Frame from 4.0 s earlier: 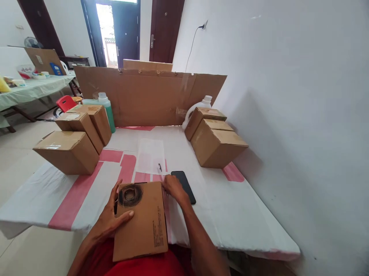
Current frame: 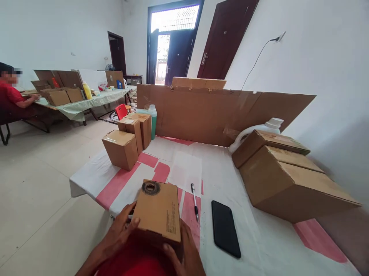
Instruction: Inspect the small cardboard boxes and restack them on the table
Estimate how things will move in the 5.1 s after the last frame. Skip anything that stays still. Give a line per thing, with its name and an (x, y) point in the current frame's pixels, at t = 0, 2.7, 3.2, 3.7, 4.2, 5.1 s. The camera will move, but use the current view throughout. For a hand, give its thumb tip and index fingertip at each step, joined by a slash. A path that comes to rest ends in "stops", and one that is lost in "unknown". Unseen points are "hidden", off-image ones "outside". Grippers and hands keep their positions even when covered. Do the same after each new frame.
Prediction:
cardboard box with printed text and black circle: (158, 213) (111, 157) stops
cardboard box with torn black corner: (297, 192) (226, 160) (165, 162) (163, 162) (173, 172) (180, 197)
left hand: (136, 215)/(139, 199) (196, 157)/(201, 159) (145, 160)/(152, 163) (141, 167)/(144, 163) (147, 167)/(153, 158) (169, 179)/(168, 169)
right hand: (166, 240)/(173, 217) (226, 188)/(229, 177) (157, 197)/(163, 179) (176, 180)/(183, 166) (194, 175)/(195, 166) (200, 209)/(192, 222)

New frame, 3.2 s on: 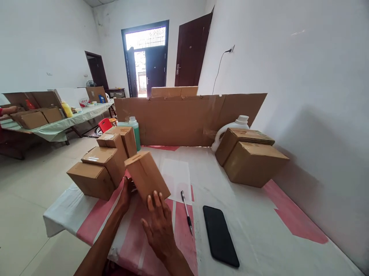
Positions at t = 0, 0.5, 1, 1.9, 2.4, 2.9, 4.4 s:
cardboard box with torn black corner: (148, 177) (144, 179) (151, 191) (156, 221) (154, 217) (156, 226) (154, 221)
black and clear pen: (187, 212) (187, 212) (187, 212) (186, 209) (187, 204) (209, 216) (182, 210)
left hand: (129, 177)/(138, 178) (123, 187)/(128, 181) (125, 189)/(133, 176) (149, 198)/(150, 185) (149, 198)/(149, 183) (160, 219)/(154, 188) (151, 211)/(147, 187)
right hand: (145, 218)/(148, 196) (161, 194)/(167, 178) (175, 187)/(177, 177) (185, 226)/(181, 242) (186, 214)/(192, 224) (170, 210)/(169, 211) (187, 221)/(187, 224)

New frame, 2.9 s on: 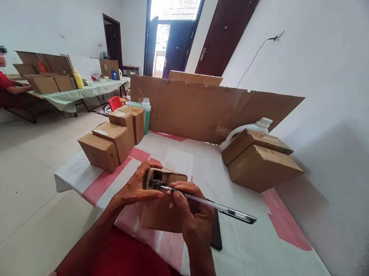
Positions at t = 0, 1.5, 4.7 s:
cardboard box with torn black corner: (163, 201) (158, 197) (146, 196)
black smartphone: (216, 232) (216, 232) (170, 217)
black and clear pen: (209, 204) (178, 194) hidden
left hand: (164, 197)/(161, 169) (156, 188)/(154, 167) (151, 187)/(149, 166)
right hand: (178, 191)/(176, 191) (183, 204)/(182, 206) (199, 207)/(161, 201)

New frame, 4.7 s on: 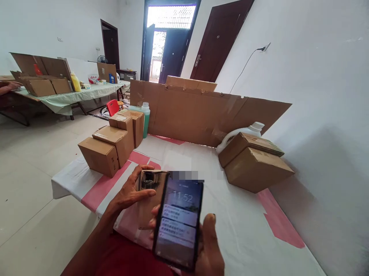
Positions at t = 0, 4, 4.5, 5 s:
cardboard box with torn black corner: (150, 199) (82, 170) stops
cardboard box with scribbled corner: (258, 170) (256, 154) (178, 149) (162, 170)
black smartphone: (179, 219) (221, 228) stops
left hand: (154, 190)/(151, 170) (230, 152)/(226, 150) unknown
right hand: (204, 208)/(166, 204) (243, 174)/(241, 170) (169, 174)/(170, 163) (180, 186)/(176, 175)

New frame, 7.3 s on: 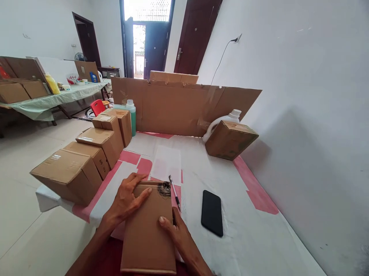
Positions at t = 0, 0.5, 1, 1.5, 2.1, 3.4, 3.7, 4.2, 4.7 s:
cardboard box with scribbled corner: (149, 226) (152, 228) (152, 229) (151, 233) (150, 231) (150, 229) (146, 237) (140, 242) (140, 241)
black smartphone: (212, 212) (212, 212) (212, 212) (212, 212) hidden (213, 209) (175, 213) (164, 214) (166, 212)
black and clear pen: (175, 192) (173, 188) (211, 194) (201, 200) (220, 198) (182, 196) stops
left hand: (149, 188)/(148, 176) (155, 191)/(153, 187) (161, 197)/(154, 187) (165, 204)/(154, 186) (164, 202)/(152, 186) (163, 199)/(151, 184) (153, 199)/(150, 184) (145, 197)/(149, 184) (145, 199)/(149, 184)
right hand: (163, 218)/(160, 210) (175, 195)/(180, 200) (197, 187)/(193, 189) (180, 193)/(178, 195) (199, 189)/(198, 194) (212, 209)/(206, 200) (192, 201)/(164, 204) (174, 203)/(154, 202) (177, 203)/(158, 198)

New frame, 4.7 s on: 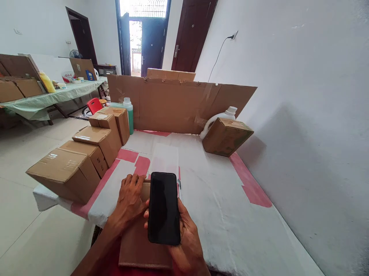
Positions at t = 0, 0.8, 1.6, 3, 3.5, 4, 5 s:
cardboard box with scribbled corner: (138, 236) (148, 219) (151, 207) (126, 139) stops
cardboard box with green markings: (227, 137) (227, 137) (227, 137) (227, 137) (227, 137) (226, 138) (159, 166)
black smartphone: (164, 208) (208, 204) stops
left hand: (143, 196)/(146, 180) (155, 189)/(149, 175) (125, 218)/(129, 203) (138, 167)/(123, 161) (198, 150)/(189, 140) (225, 129)/(220, 129) (165, 207)/(158, 177)
right hand: (173, 198)/(155, 194) (214, 198)/(211, 204) (166, 240)/(166, 216) (196, 133)/(196, 133) (255, 140)/(238, 143) (240, 145)/(237, 143) (181, 166)/(169, 165)

